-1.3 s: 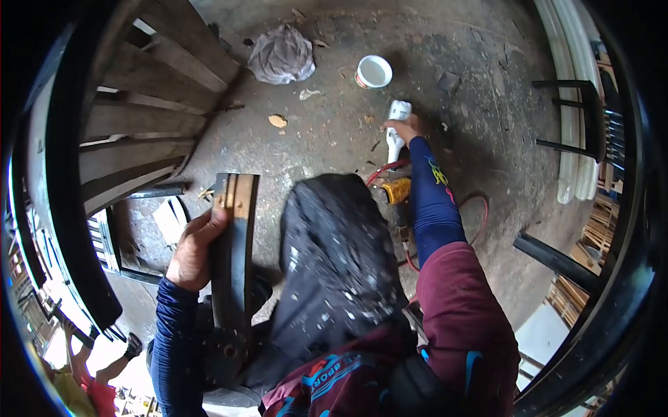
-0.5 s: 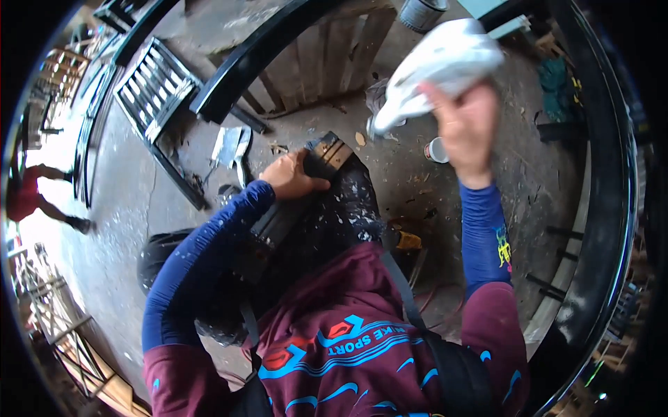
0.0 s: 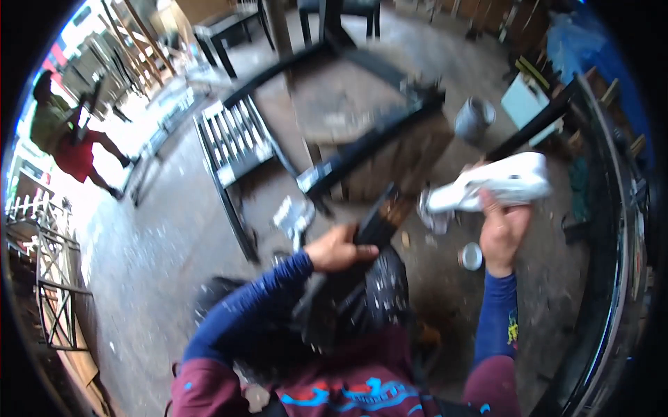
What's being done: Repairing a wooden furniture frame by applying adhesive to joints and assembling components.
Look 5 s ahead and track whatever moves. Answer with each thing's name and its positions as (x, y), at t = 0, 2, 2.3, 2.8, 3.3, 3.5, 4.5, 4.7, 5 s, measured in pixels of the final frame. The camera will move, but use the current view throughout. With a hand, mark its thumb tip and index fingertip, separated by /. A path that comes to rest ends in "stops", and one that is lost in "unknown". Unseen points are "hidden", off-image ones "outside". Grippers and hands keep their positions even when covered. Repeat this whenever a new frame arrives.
white plastic glue bottle: (493, 185) (559, 153) (528, 108) (494, 97) (485, 100) (485, 105) (507, 97) (503, 100) (483, 104)
black grooved wooden rail with dowels: (353, 263) (380, 230) (402, 234) (390, 249) (384, 251) (378, 254) (377, 250) stops
left hand: (378, 248)/(370, 236) (396, 211)/(397, 219) (415, 197)/(420, 203) (414, 203)/(416, 214) (406, 203)/(406, 211) (406, 210)/(405, 213) (404, 212)/(404, 211) (400, 209)/(398, 209) (399, 208)/(398, 211)
right hand: (485, 190)/(497, 164) (535, 152)/(540, 137) (518, 108)/(520, 91) (494, 87)/(493, 76) (462, 106)/(470, 94) (459, 118)/(469, 103) (491, 99)/(499, 88) (498, 103)/(500, 88) (471, 109)/(479, 90)

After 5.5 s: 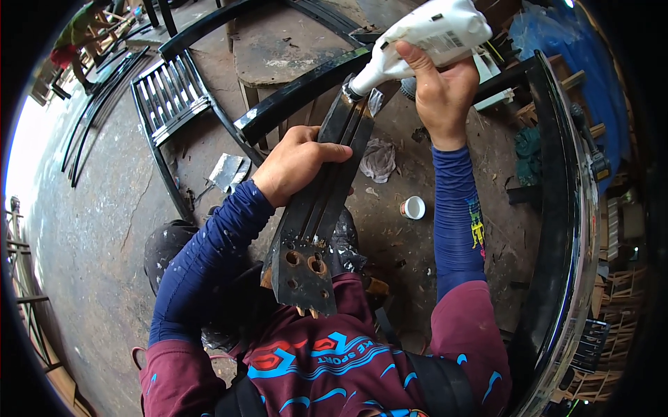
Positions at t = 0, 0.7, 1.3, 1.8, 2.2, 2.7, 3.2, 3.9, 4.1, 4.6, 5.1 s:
white plastic glue bottle: (426, 40) (425, 40) (455, 72) (462, 53) (442, 48) (452, 49) (452, 61) (453, 68) (463, 60) (467, 91) (446, 188)
black grooved wooden rail with dowels: (324, 196) (321, 198) (331, 201) (327, 200) (331, 203) (325, 201) (322, 198) (321, 199) (321, 193) (321, 198) (345, 202)
left hand: (347, 150)/(345, 154) (350, 158)/(344, 158) (360, 168)/(358, 165) (355, 164)/(354, 163) (358, 166)/(356, 164) (352, 165)/(349, 164) (351, 161)/(347, 161) (350, 161)/(348, 160) (347, 156)/(343, 152) (349, 164)/(346, 161) (354, 184)/(353, 195)
right hand: (402, 46)/(415, 33) (405, 46)/(415, 35) (436, 75)/(441, 62) (447, 58)/(456, 46) (411, 60)/(428, 42) (428, 50)/(435, 45) (425, 72)/(443, 54) (417, 81)/(432, 59) (432, 70)/(443, 56) (437, 98)/(449, 81) (460, 192)/(451, 182)

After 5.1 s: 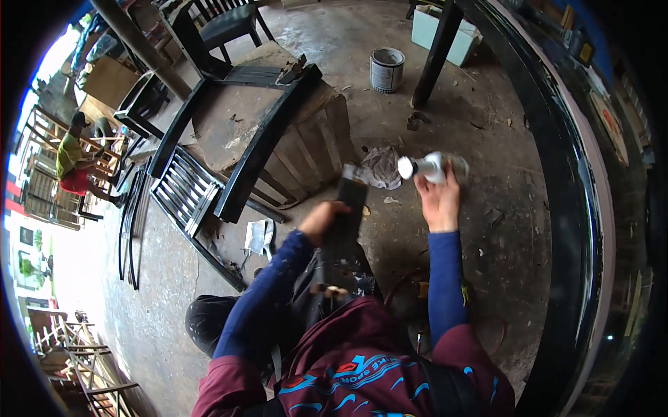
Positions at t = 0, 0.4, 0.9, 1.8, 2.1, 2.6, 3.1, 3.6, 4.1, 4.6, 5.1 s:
white plastic glue bottle: (436, 168) (464, 251) (445, 198) (383, 112) (314, 118) (326, 127) (307, 129) (310, 133) (342, 57) (364, 70) (363, 63)
black grooved wooden rail with dowels: (343, 229) (393, 255) (388, 247) stops
black wooden chair frame with curved legs: (254, 76) (254, 76) (232, 75) (235, 84) (250, 92) (250, 94) (239, 94) (248, 102) (264, 94) (270, 98) (273, 98)
left hand: (345, 208)/(352, 217) (395, 248)/(387, 247) (288, 85)/(278, 72) (266, 91)/(263, 73) (290, 113)/(288, 91) (286, 117)/(286, 95) (279, 118)/(278, 94) (275, 186)/(265, 170) (278, 183)/(269, 169) (274, 183)/(264, 170) (277, 180)/(268, 163)
right hand: (452, 164)/(439, 159) (475, 246)/(465, 245) (460, 199)/(447, 193) (376, 121)/(366, 100) (329, 135)/(309, 112) (346, 138)/(330, 118) (328, 142)/(306, 119) (326, 152)/(303, 131) (330, 61)/(332, 51) (354, 62)/(360, 60) (349, 59)/(359, 53)

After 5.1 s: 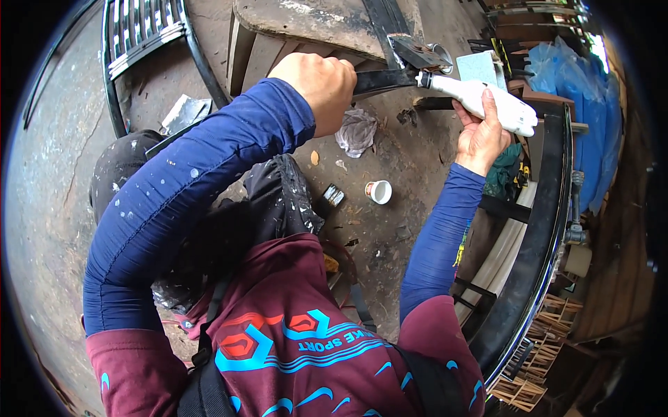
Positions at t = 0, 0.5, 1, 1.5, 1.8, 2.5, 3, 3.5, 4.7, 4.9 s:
white plastic glue bottle: (485, 102) (489, 93) (495, 80) (491, 81) (484, 75) (438, 127) (449, 126) (434, 132) (428, 145) (427, 142)
black wooden chair frame with curved legs: (386, 21) (384, 17) (386, 17) (387, 12) (374, 8) (397, 5) outside (389, 1) (386, 1) (390, 6)
left hand: (321, 103)/(327, 76) (322, 104)/(329, 74) (326, 98)/(323, 81) (323, 102)/(320, 80) (305, 102)/(306, 80) (304, 102)/(304, 73) (302, 101)/(302, 75) (300, 105)/(301, 78) (302, 107)/(302, 80) (306, 107)/(306, 81)
right hand: (487, 92)/(488, 90) (473, 80)/(490, 78) (475, 70)/(491, 68) (472, 74)/(483, 70) (466, 71)/(473, 68) (447, 125)/(442, 119) (453, 120)/(456, 119) (440, 123)/(441, 121) (435, 139)/(436, 131) (432, 136)/(435, 127)

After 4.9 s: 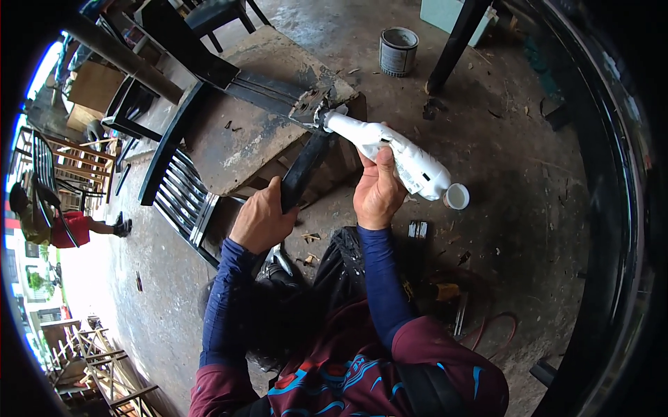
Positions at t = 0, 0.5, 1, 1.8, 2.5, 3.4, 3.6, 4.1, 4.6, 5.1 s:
white plastic glue bottle: (395, 153) (393, 145) (411, 138) (397, 131) (398, 146) (394, 148) (382, 167) (392, 156) (390, 152) (409, 127)
black wooden chair frame with curved legs: (265, 93) (250, 96) (255, 93) (252, 97) (253, 96) (249, 101) (249, 100) (246, 99) (249, 96) (252, 98)
left hand: (294, 209)/(278, 194) (297, 207)/(285, 185) (299, 200)/(286, 179) (300, 197)/(289, 180) (295, 203)/(277, 188) (292, 206)/(277, 190) (294, 211)/(278, 199) (293, 211)/(277, 199) stops
right hand: (384, 150)/(396, 129) (394, 144)/(389, 131) (416, 139)/(407, 131) (414, 132)/(398, 120) (398, 140)/(392, 136) (400, 145)/(385, 138) (385, 164)/(372, 151) (383, 152)/(387, 131) (384, 152)/(386, 135) (400, 125)/(401, 113)

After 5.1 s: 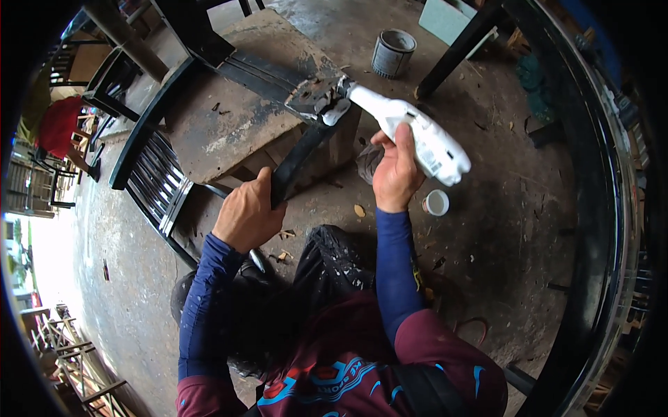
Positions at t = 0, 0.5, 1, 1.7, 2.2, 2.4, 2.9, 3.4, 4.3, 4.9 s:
white plastic glue bottle: (415, 132) (401, 60) (363, 54) (453, 88) (446, 263) (446, 259) (446, 259) (459, 262) stops
black grooved wooden rail with dowels: (384, 251) (384, 251) (384, 251) (384, 251) (384, 251) (384, 251) (384, 251) (384, 251) (432, 204) (387, 209)
left hand: (280, 204)/(266, 185) (277, 202)/(265, 187) (279, 197)/(272, 181) (283, 200)/(272, 181) (271, 198)/(262, 179) (267, 187)/(256, 168) (261, 194)/(253, 164) (343, 265)/(348, 256) (378, 267)/(377, 219) (361, 290)/(367, 251)
right hand: (407, 129)/(407, 118) (384, 78)/(388, 70) (349, 79)/(355, 66) (446, 82)/(442, 77) (446, 257)/(436, 256) (446, 254)/(435, 255) (444, 255)/(434, 252) (432, 265)/(435, 267) (412, 187)/(419, 174) (394, 188)/(415, 157)

